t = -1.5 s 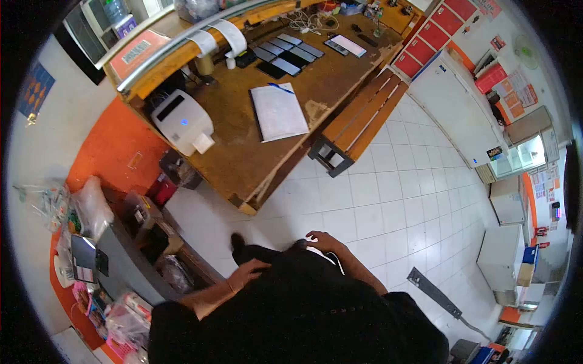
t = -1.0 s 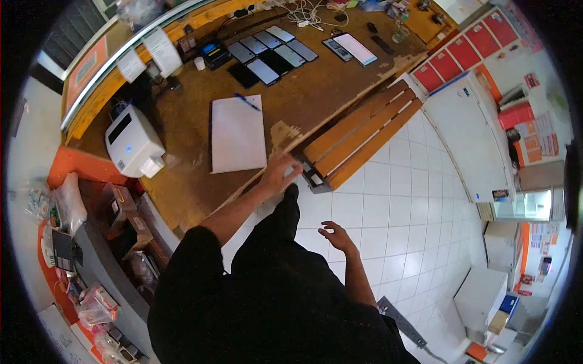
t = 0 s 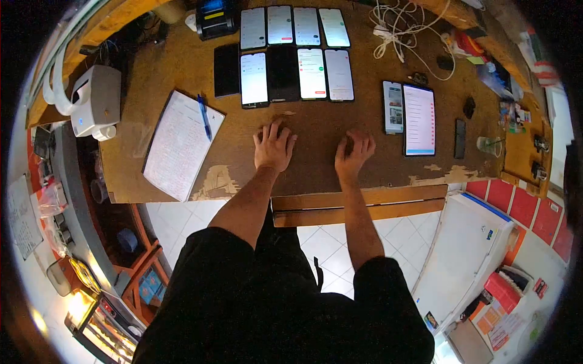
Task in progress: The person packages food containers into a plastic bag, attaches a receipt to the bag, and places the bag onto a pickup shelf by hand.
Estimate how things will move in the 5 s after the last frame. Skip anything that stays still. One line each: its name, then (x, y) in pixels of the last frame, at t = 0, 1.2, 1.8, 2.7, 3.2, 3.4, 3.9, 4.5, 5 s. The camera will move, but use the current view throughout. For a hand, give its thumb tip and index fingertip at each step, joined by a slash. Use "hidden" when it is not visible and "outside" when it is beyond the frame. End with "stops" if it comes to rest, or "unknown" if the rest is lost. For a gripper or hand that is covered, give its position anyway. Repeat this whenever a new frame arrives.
right hand: (343, 140)/(350, 132) (321, 99)/(329, 82) stops

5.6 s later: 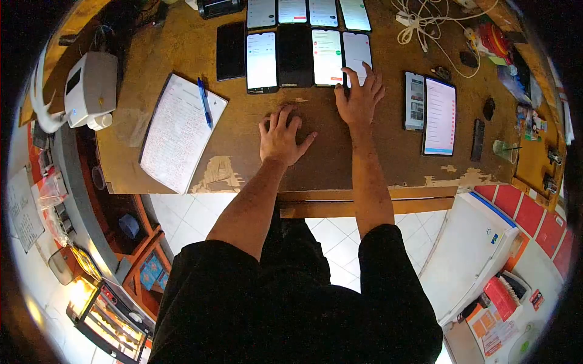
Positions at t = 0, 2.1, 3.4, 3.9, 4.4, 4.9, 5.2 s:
white paper notebook with black spine: (183, 133) (183, 133) (172, 143) (166, 145) (168, 143) (176, 137) (178, 136)
left hand: (313, 135)/(296, 122) (255, 257)/(256, 243) (167, 264)/(168, 259) (112, 230)/(113, 227) (104, 177)/(106, 172) (149, 121)/(151, 106) (166, 142)/(156, 118)
right hand: (337, 86)/(346, 69) (316, 259)/(319, 249) (133, 185)/(135, 176) (120, 140)/(122, 128) (155, 166)/(162, 163) (223, 133)/(235, 128) (215, 133)/(229, 129)

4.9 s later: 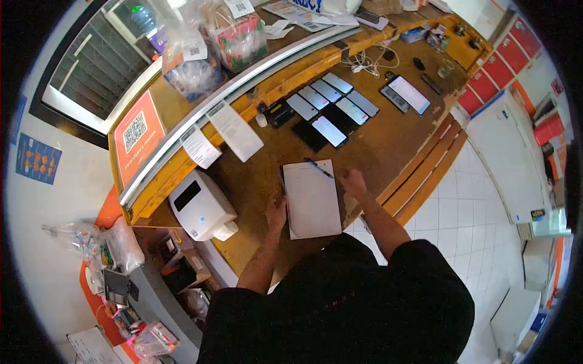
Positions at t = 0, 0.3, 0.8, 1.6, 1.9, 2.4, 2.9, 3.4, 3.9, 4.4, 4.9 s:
white paper notebook with black spine: (311, 199) (312, 197) (313, 199) (333, 80) outside (286, 8) (285, 13) (279, 25) hidden hidden hidden
blue pen: (319, 168) (328, 163) (358, 164) stops
left hand: (286, 197)/(276, 193) (306, 206)/(286, 198) (304, 204)/(293, 204) (321, 149)/(294, 120) (341, 75)/(324, 51) (289, 188)/(284, 178) (271, 248)/(267, 244) (271, 299)/(265, 294) (238, 355)/(231, 348) (210, 352)/(206, 344) (160, 322)/(156, 318)
right hand: (343, 170)/(345, 165) (337, 175)/(341, 171) (366, 186)/(367, 181) (376, 121)/(367, 110) (369, 15)/(362, 8) (298, 12)/(291, 15) (270, 38)/(262, 27) outside (174, 286)/(164, 283) (162, 307)/(158, 298) (130, 318)/(126, 311)

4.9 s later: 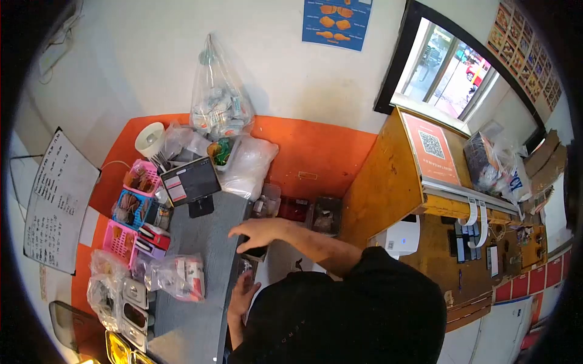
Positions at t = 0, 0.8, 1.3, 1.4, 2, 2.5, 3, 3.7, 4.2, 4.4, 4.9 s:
silver drink can: hidden (147, 140) (147, 140) (147, 140) (147, 140) (150, 142) (145, 136) (143, 130) (142, 125) (142, 121) (133, 120)
left hand: (255, 283)/(249, 272) (204, 298)/(205, 299) (195, 302)/(204, 304) (183, 310)/(194, 309) (219, 277)/(220, 270) (214, 261)/(211, 258) (238, 268)/(231, 264) (220, 254)/(214, 254) (216, 253)/(211, 250) (219, 255)/(215, 253) (215, 257)/(208, 254)
right hand: (240, 252)/(231, 236) (223, 277)/(227, 276) (207, 252)/(217, 261) (201, 232)/(207, 238) (141, 126)/(146, 125) (145, 144)/(150, 135) (144, 135)/(147, 125) (142, 133)/(143, 125) (144, 125)/(143, 116) (143, 124)/(142, 113) (134, 120)/(134, 113)

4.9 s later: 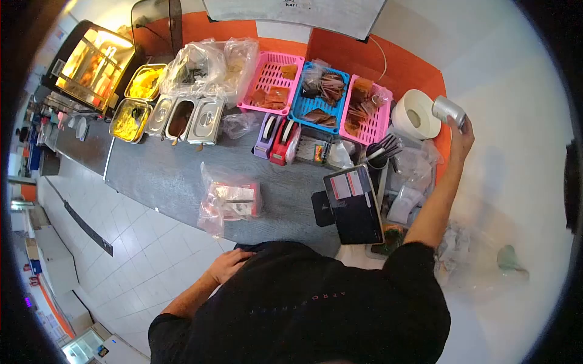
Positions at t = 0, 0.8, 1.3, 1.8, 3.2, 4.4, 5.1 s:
silver drink can: (448, 112) (290, 306) outside outside outside outside outside
left hand: (247, 273)/(251, 259) (274, 309)/(312, 288) outside outside outside outside outside
right hand: (449, 116)/(458, 110) (319, 324)/(319, 293) outside outside outside outside outside

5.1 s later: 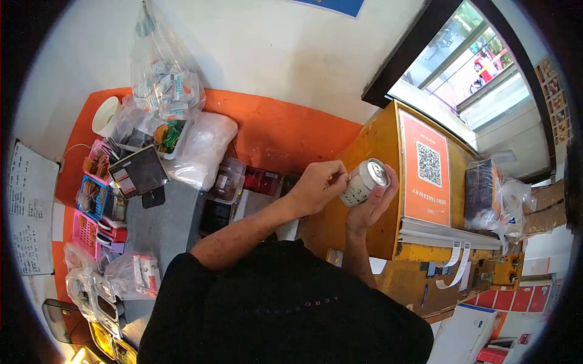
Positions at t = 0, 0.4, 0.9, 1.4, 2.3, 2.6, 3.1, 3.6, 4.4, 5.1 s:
silver drink can: (364, 182) (381, 188) (292, 190) (145, 230) (87, 241) (101, 238) (133, 234) (129, 237) (124, 239) hidden
small crumpled clear plastic bag: (106, 260) (106, 260) (106, 260) (104, 261) (95, 240) (111, 239) (133, 232) (133, 233) (132, 242) hidden
left hand: (349, 175)/(340, 180) (327, 167)/(322, 167) (185, 175)/(167, 162) (102, 266)/(100, 263) (88, 288)/(67, 283) (93, 251)/(88, 226) (122, 231)/(134, 209) (123, 235)/(132, 216) (134, 234)/(132, 221) (185, 212)/(192, 212)
right hand: (383, 187)/(384, 166) (408, 197)/(408, 172) (284, 191)/(300, 156) (151, 241)/(144, 215) (92, 262)/(90, 225) (112, 265)/(98, 225) (129, 245)/(119, 224) (139, 261)/(124, 260) (116, 232)/(116, 227) (182, 216)/(171, 210)

